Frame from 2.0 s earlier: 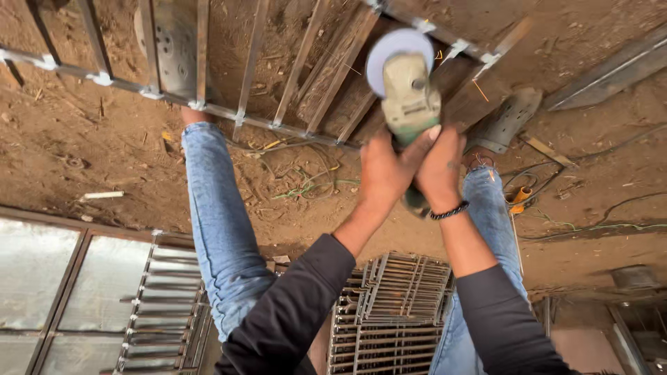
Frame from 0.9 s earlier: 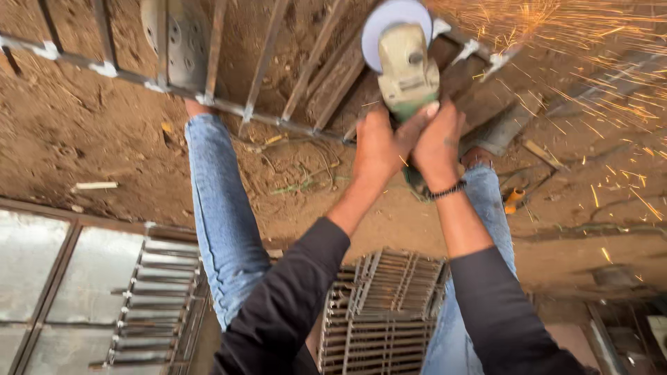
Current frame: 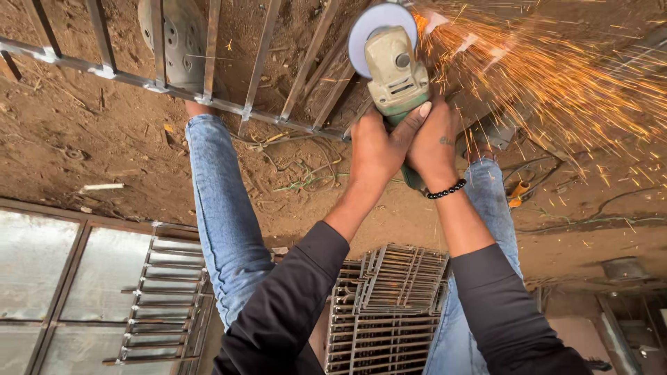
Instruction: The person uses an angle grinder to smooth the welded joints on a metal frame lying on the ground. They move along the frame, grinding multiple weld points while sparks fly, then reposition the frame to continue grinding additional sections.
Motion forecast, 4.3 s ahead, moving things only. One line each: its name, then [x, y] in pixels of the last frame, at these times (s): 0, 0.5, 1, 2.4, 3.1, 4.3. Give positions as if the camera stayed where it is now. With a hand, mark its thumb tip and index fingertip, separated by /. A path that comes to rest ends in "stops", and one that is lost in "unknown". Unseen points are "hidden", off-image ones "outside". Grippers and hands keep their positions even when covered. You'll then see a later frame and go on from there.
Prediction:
green and beige angle grinder: [398, 89] [397, 87] [397, 81] [389, 77] [382, 76] [375, 49]
left hand: [427, 110]/[403, 106] [425, 110]/[402, 102] [426, 105]/[400, 100] [412, 103]/[390, 91] [411, 92]/[389, 91] [402, 72]/[380, 72]
right hand: [406, 105]/[413, 93] [406, 108]/[412, 104] [412, 102]/[421, 98] [400, 93]/[406, 72] [398, 87]/[405, 82] [390, 61]/[394, 44]

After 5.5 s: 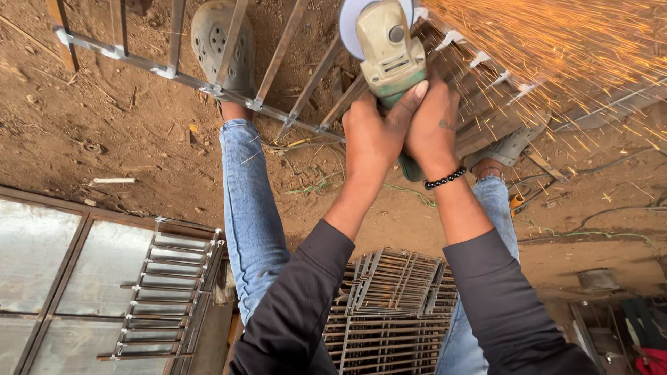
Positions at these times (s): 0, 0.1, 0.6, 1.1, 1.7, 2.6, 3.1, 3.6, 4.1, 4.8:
green and beige angle grinder: [394, 66] [394, 53] [390, 62] [389, 65] [387, 61] [389, 54] [386, 50] [377, 46] [381, 46] [375, 51]
left hand: [422, 82]/[395, 80] [422, 83]/[394, 87] [417, 85]/[394, 81] [415, 86]/[391, 82] [415, 83]/[392, 81] [414, 80]/[391, 74] [409, 69]/[384, 70] [403, 67]/[382, 72] [406, 62]/[382, 67] [407, 51]/[377, 64]
right hand: [409, 75]/[413, 59] [409, 75]/[410, 62] [406, 77]/[411, 60] [401, 76]/[409, 56] [401, 74]/[405, 58] [407, 78]/[417, 63] [399, 66]/[401, 52] [395, 56]/[400, 37] [399, 54]/[400, 42] [398, 64]/[398, 52]

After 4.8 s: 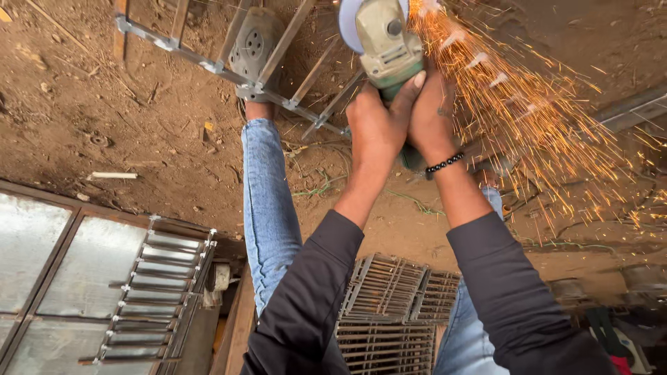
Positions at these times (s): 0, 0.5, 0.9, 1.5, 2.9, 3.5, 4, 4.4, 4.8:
green and beige angle grinder: [393, 58] [393, 56] [383, 49] [373, 36] [379, 37] [376, 37] [373, 27] [372, 16] [359, 7]
left hand: [430, 62]/[396, 71] [430, 57]/[397, 68] [412, 64]/[380, 77] [401, 57]/[378, 72] [407, 50]/[378, 67] [404, 45]/[375, 64] [400, 45]/[372, 66] [399, 35]/[371, 51] [389, 23]/[360, 45]
right hand: [412, 73]/[412, 62] [410, 70]/[411, 72] [404, 60]/[406, 53] [397, 53]/[400, 39] [401, 47]/[402, 42] [394, 47]/[392, 41] [395, 45]/[401, 48] [393, 29]/[396, 16] [381, 15]/[383, 3]

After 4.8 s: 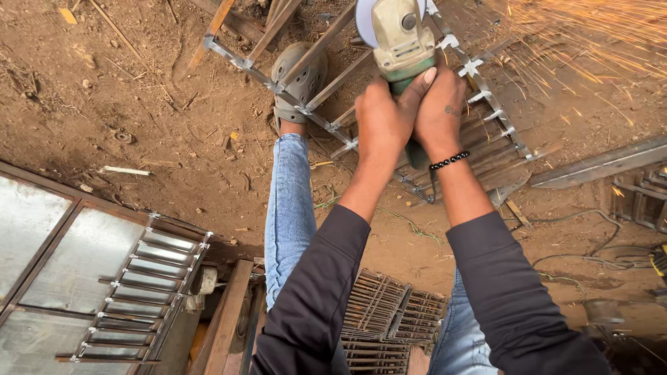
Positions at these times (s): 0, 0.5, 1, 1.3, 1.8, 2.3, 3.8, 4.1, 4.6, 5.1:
green and beige angle grinder: [404, 53] [399, 50] [398, 48] [400, 57] [536, 223] [560, 260] [503, 93] [511, 75] [499, 73] [490, 73]
left hand: [432, 72]/[399, 84] [428, 68]/[397, 82] [427, 69]/[397, 83] [430, 79]/[396, 96] [482, 299]/[473, 261] [467, 318]/[465, 296] [484, 201]/[481, 197] [498, 177]/[495, 178] [517, 103]/[481, 95] [509, 92]/[492, 93]
right hand: [422, 62]/[423, 52] [414, 65]/[415, 58] [413, 66]/[413, 66] [421, 77]/[422, 80] [509, 235]/[517, 219] [550, 277]/[559, 260] [475, 124]/[484, 107] [479, 105]/[491, 85] [478, 105]/[505, 73] [492, 88]/[504, 73]

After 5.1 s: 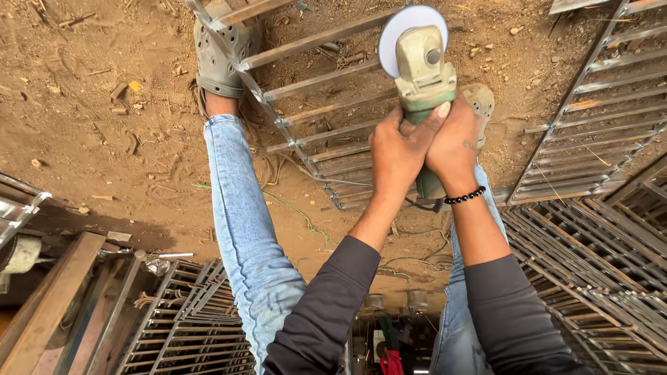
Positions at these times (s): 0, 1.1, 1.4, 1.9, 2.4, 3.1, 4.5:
left hand: [442, 112]/[423, 107] [446, 116]/[434, 107] [445, 116]/[436, 102] [446, 116]/[435, 103] [444, 117]/[434, 107] [448, 113]/[438, 102] [443, 114]/[431, 104]

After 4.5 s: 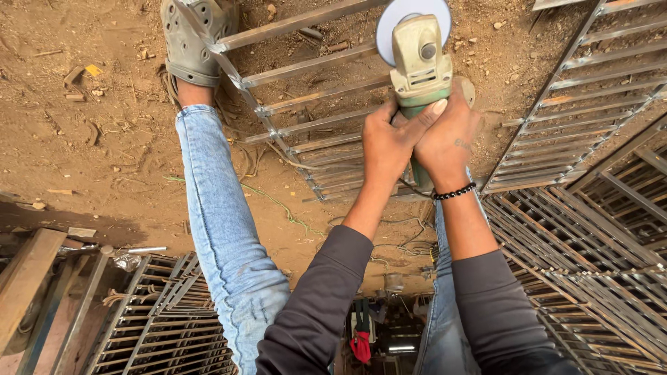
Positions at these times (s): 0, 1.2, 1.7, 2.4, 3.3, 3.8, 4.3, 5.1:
green and beige angle grinder: [421, 79] [423, 44] [424, 41] [411, 48] [437, 34] [446, 21] [443, 48] [431, 182]
left hand: [437, 108]/[424, 98] [447, 70]/[420, 72] [446, 71]/[418, 72] [437, 72]/[409, 81] [458, 63]/[428, 60] [464, 59]/[439, 54] [472, 80]/[441, 64] [397, 187]/[399, 169]
right hand: [418, 89]/[431, 77] [427, 55]/[435, 42] [424, 63]/[433, 58] [413, 58]/[421, 43] [442, 46]/[444, 34] [441, 41]/[454, 25] [431, 73]/[451, 52] [394, 192]/[445, 167]

